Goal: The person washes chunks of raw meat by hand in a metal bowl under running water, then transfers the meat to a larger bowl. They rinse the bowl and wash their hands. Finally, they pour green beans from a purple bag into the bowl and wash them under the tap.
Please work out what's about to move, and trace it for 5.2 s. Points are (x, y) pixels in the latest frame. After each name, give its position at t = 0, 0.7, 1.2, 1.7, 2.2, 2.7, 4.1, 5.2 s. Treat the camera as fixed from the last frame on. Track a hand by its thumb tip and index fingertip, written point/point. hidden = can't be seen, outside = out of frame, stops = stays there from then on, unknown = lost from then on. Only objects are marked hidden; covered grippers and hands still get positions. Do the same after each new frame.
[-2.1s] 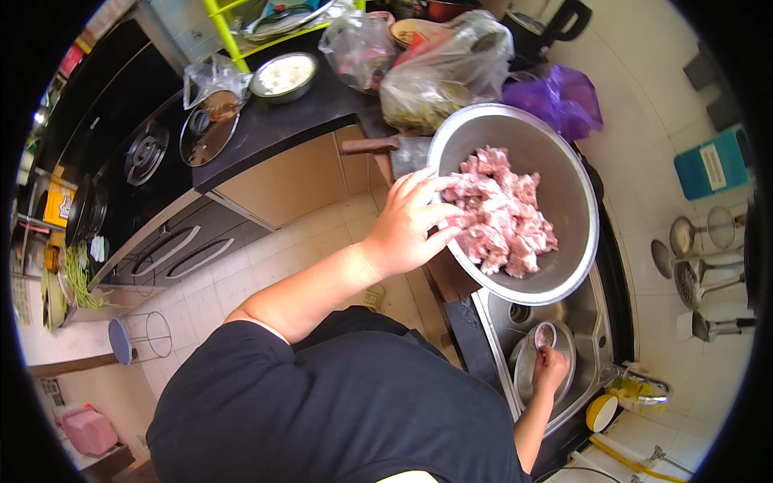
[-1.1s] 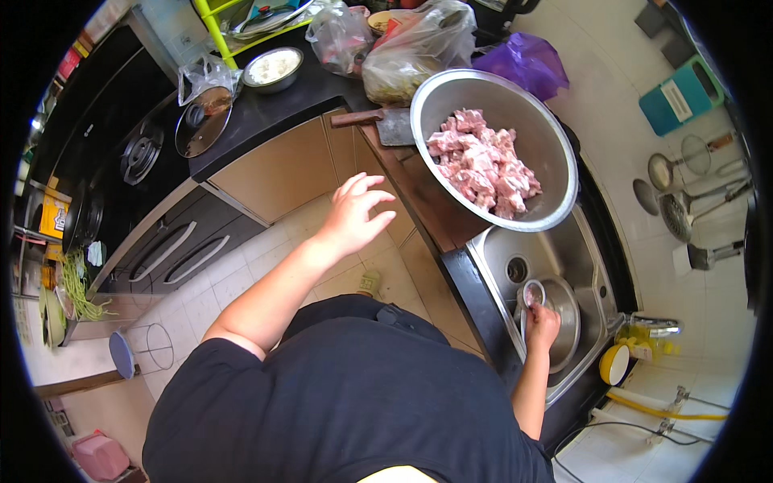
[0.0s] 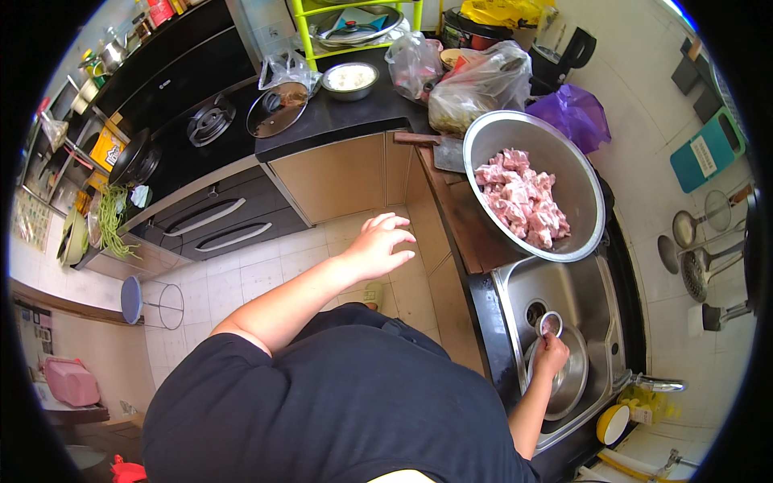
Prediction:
small metal sink strainer: (551, 325) (568, 320) (476, 248) (391, 112) (349, 97) (302, 74) (274, 95) (260, 109)
glass pot lid with black knob: (277, 110) (277, 110) (277, 110) (277, 110) (276, 110) (229, 134) stops
clear plastic bag of scraps: (287, 75) (287, 75) (287, 75) (287, 75) (287, 75) (287, 75) (266, 82) (274, 89)
left hand: (408, 256)/(411, 242) (357, 227)/(360, 215) (293, 191)/(296, 183) (280, 124)/(275, 111) (275, 106)/(273, 104) (229, 136)/(229, 130) (226, 104)/(229, 98) (225, 109)/(228, 104)
right hand: (544, 340)/(546, 337) (563, 339)/(566, 334) (474, 269)/(476, 260) (399, 129)/(397, 124) (359, 104)/(355, 99) (310, 81)/(306, 76) (279, 92)/(283, 94) (268, 104)/(276, 107)

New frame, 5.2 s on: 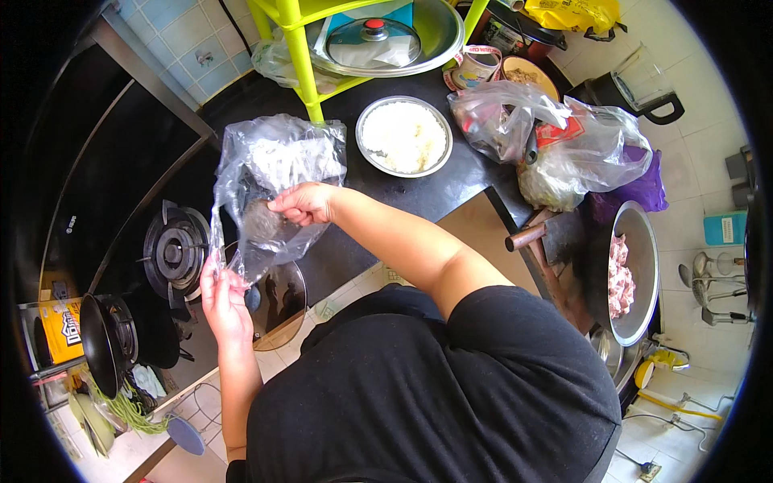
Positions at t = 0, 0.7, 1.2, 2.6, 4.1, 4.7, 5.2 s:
small metal sink strainer: (262, 222) (280, 227) (296, 233) (597, 376) (593, 354) (587, 315) (583, 311)
left hand: (221, 273)/(214, 252) (221, 273)/(218, 256) (271, 320)/(257, 308) (552, 374)/(554, 372) (578, 380)/(580, 374) (571, 399)/(572, 392) (539, 424)/(538, 417)
right hand: (271, 209)/(288, 210) (279, 218)/(292, 219) (317, 259)/(318, 248) (592, 391)/(594, 388) (591, 361)/(598, 348) (576, 320)/(582, 307) (553, 300)/(554, 292)

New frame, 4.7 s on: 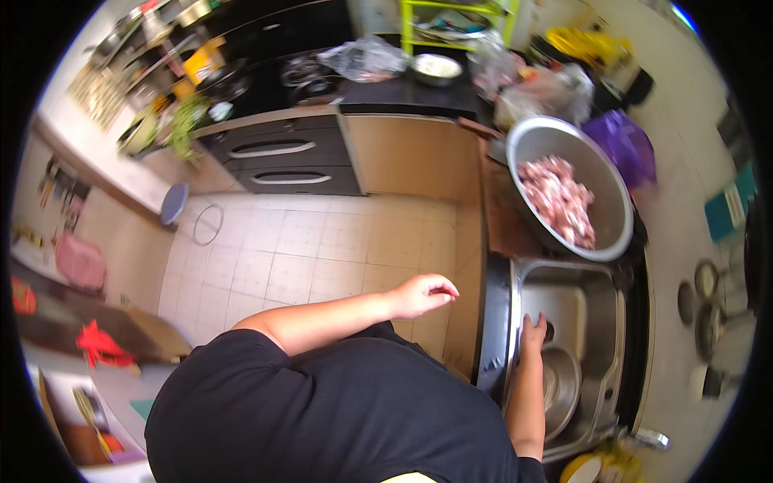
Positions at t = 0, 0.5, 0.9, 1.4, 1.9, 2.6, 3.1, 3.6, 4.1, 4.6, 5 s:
shiny steel bowl: (553, 391) (553, 391) (553, 391) (548, 391) (545, 394) (590, 380) (576, 373) (565, 343) (561, 346) (552, 349) (552, 349)
left hand: (450, 298)/(456, 295) (391, 285)/(396, 278) (407, 276)/(414, 272) (423, 270)/(430, 269) (402, 264)/(410, 266) (388, 255)/(395, 257) (389, 256)/(397, 258) (379, 258)/(386, 258) (371, 261)/(377, 260) (384, 264)/(390, 264) (391, 261)/(398, 262)
right hand: (527, 316)/(541, 313) (520, 318)/(526, 318) (528, 322)/(544, 308) (521, 379)/(525, 378) (522, 381)/(523, 384) (620, 417)/(615, 418) (598, 391)/(604, 385) (556, 370)/(566, 369) (538, 379)/(543, 381) (520, 389)/(527, 385) (531, 384)/(537, 385)

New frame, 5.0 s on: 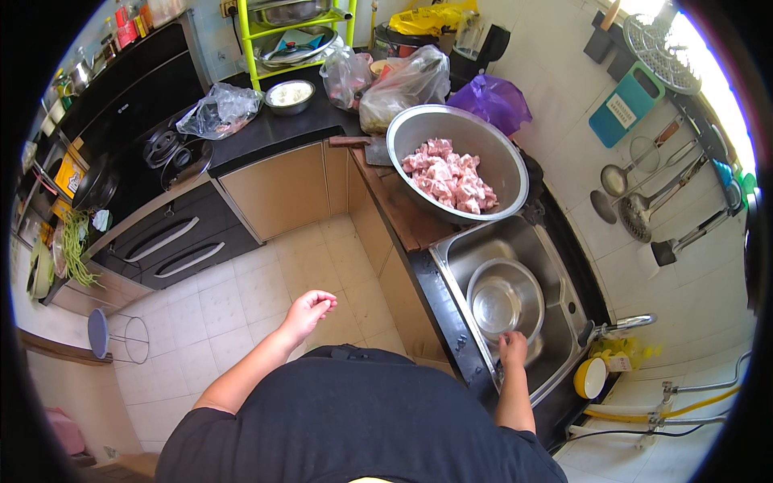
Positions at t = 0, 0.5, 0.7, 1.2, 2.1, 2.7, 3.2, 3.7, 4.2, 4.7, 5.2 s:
large metal bowl of raw meat: (457, 162) (457, 162) (457, 162) (454, 163) (443, 145) (142, 105) (74, 210) (96, 143) (132, 111) (150, 116) (154, 120)
left hand: (327, 302)/(334, 299) (294, 293)/(299, 289) (277, 285)/(281, 278) (321, 218)/(325, 209) (400, 178)/(399, 151) (128, 191)/(152, 152) (70, 270)/(80, 255) (84, 183)/(89, 185) (119, 145)/(120, 142) (138, 143)/(138, 139) (142, 145)/(144, 147)
right hand: (501, 338)/(506, 335) (492, 312)/(497, 309) (485, 291)/(490, 289) (530, 235)/(516, 231) (527, 221)/(525, 209) (373, 84)/(368, 77) (147, 163)/(158, 154) (162, 105)/(169, 104) (194, 86)/(201, 85) (210, 100)/(218, 99) (217, 102)/(225, 101)

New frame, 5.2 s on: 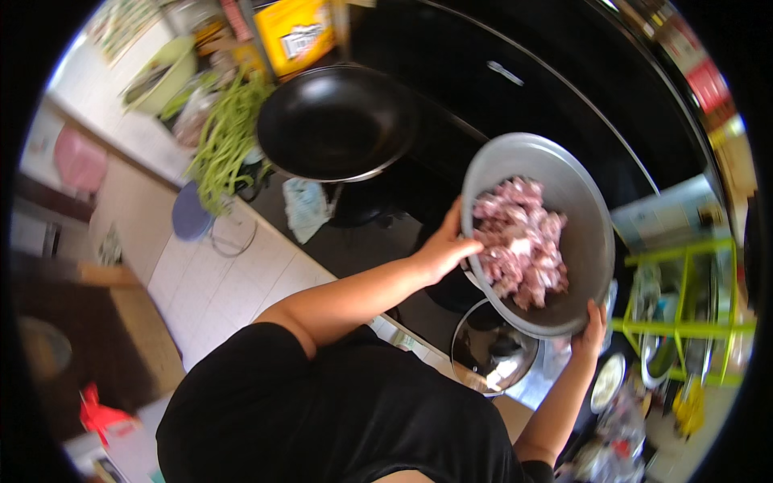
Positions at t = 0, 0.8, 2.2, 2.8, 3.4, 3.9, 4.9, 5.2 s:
large metal bowl of raw meat: (537, 234) (562, 292) stops
cleaver with wooden handle: (562, 476) (562, 476) (560, 465) outside (533, 433) (549, 364) (562, 380) (562, 380)
left hand: (481, 246)/(470, 197) (491, 386)/(501, 382) (555, 434)/(568, 433) (514, 477)/(527, 474) (491, 415)/(513, 396) (507, 364)/(519, 336) (518, 430)/(533, 422) (502, 454)/(514, 450)
right hand: (591, 303)/(593, 288) (505, 454)/(525, 451) outside outside outside/(485, 481) (506, 466)/(512, 460) outside outside

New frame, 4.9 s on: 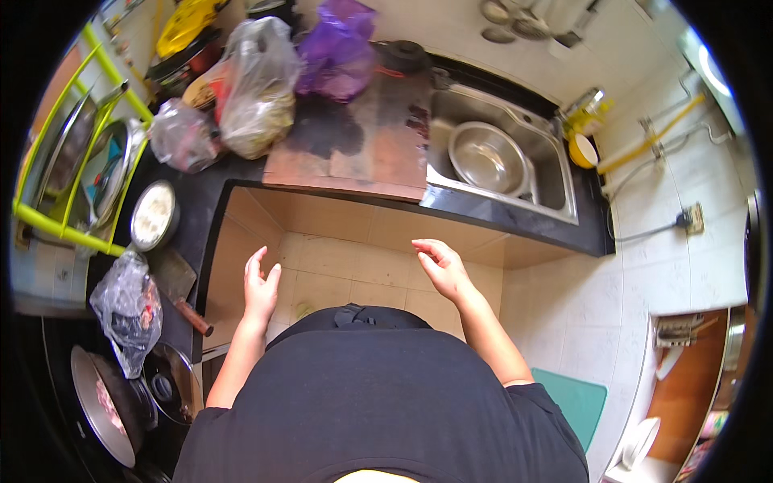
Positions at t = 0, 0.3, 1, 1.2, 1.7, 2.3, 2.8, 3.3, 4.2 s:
left hand: (278, 267)/(265, 248) (334, 257)/(327, 237) (410, 158)/(414, 147) (416, 150)/(420, 140) (466, 175)/(464, 167) (486, 175)/(482, 169) (490, 175)/(489, 171) (503, 177)/(501, 175) (520, 153)/(512, 155)
right hand: (421, 256)/(416, 245) (468, 267)/(464, 256) (504, 207)/(502, 200) (510, 187)/(507, 181) (608, 114)/(599, 112) (605, 103)/(598, 102) (602, 114)/(594, 118) (558, 128)/(553, 132) (524, 152)/(506, 156)

